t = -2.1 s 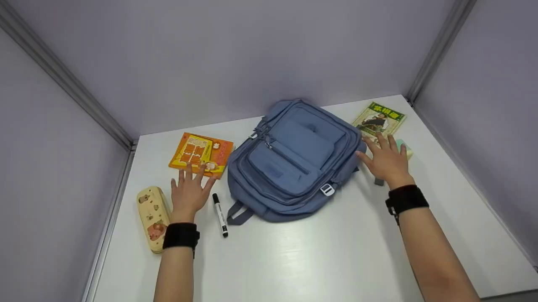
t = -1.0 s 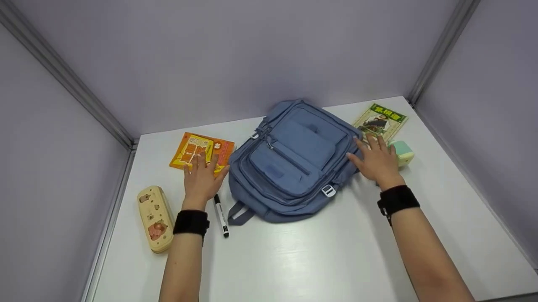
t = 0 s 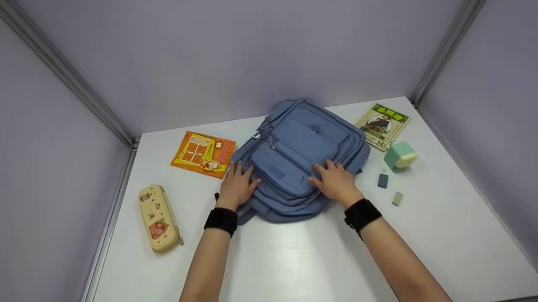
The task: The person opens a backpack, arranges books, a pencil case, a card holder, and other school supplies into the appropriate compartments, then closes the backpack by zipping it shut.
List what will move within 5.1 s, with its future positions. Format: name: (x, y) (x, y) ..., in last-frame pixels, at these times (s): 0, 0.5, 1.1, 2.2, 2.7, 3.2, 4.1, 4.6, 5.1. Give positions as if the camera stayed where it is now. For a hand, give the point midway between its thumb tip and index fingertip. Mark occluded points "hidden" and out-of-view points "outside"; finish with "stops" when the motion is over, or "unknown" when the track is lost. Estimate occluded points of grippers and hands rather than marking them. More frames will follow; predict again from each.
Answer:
left hand: (257, 172) (262, 183) (280, 201) (288, 204) (269, 182) (258, 157) (238, 170) (243, 180) (245, 199)
right hand: (312, 170) (312, 171) (316, 167) (307, 165) (291, 182) unknown

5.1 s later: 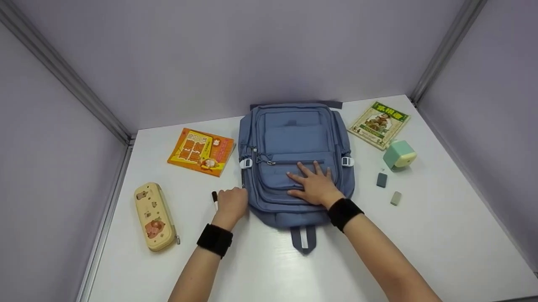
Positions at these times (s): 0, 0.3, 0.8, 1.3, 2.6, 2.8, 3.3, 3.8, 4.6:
left hand: (243, 197) (242, 206) (245, 214) (258, 221) (265, 203) (267, 205) (269, 209) (267, 197) (266, 194)

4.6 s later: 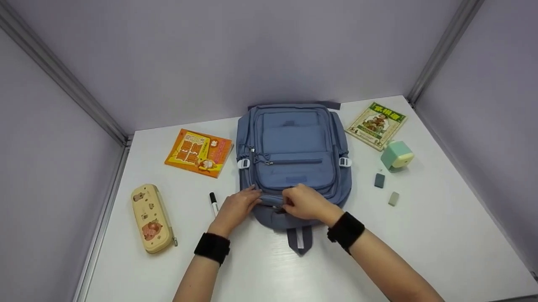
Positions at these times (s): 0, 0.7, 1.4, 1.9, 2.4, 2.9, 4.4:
left hand: (264, 195) (254, 187) (263, 189) (287, 192) (283, 188) (281, 189) (281, 196)
right hand: (285, 204) (308, 198) (321, 198) (322, 201) (335, 196) (347, 189) (352, 157)

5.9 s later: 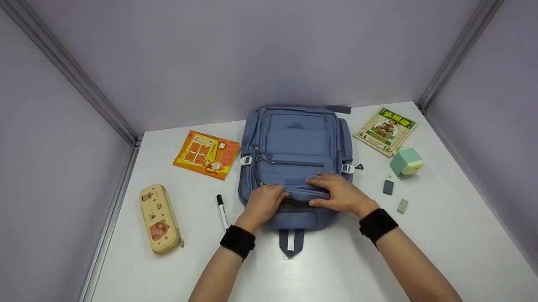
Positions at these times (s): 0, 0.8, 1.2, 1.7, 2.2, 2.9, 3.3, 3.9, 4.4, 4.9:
orange book: (206, 154) (206, 154) (206, 154) (206, 154) (206, 154) (198, 162) (195, 169) (194, 169) (194, 170) (196, 165)
left hand: (285, 193) (285, 189) (271, 170) (233, 165) (231, 174) (213, 182) (207, 188) (194, 184) (190, 184) (193, 178)
right hand: (310, 189) (315, 185) (320, 176) (329, 159) (332, 152) stops

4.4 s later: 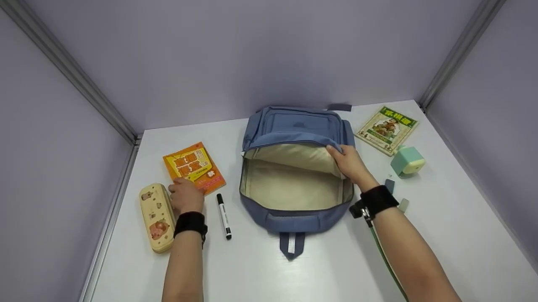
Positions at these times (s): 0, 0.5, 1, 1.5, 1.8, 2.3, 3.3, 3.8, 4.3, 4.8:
orange book: (194, 169) (196, 164) (203, 151) (212, 126) (245, 131) (278, 188) (287, 181) stops
left hand: (190, 183) (193, 177) (194, 157) (200, 139) (223, 141) (257, 178) (271, 178) (276, 184) (284, 188) (282, 186)
right hand: (332, 151) (332, 151) (332, 150) (332, 146) (333, 144) (335, 140) (335, 134) stops

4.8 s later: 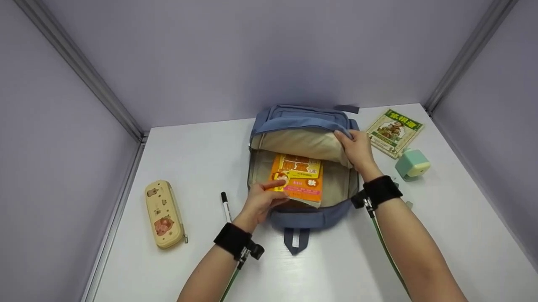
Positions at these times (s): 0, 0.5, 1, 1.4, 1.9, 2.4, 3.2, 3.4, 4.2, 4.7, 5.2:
blue backpack: (303, 166) (303, 165) (303, 167) (304, 167) (304, 167) (304, 167) (295, 173) (292, 175) stops
left hand: (287, 186) (289, 182) (284, 181) (285, 181) (279, 153) (276, 136) (265, 154) (263, 154) (263, 158) stops
right hand: (341, 137) (344, 135) (343, 137) (342, 138) (342, 141) (340, 146) (330, 146) (327, 146) (353, 141) (365, 154) (374, 155)

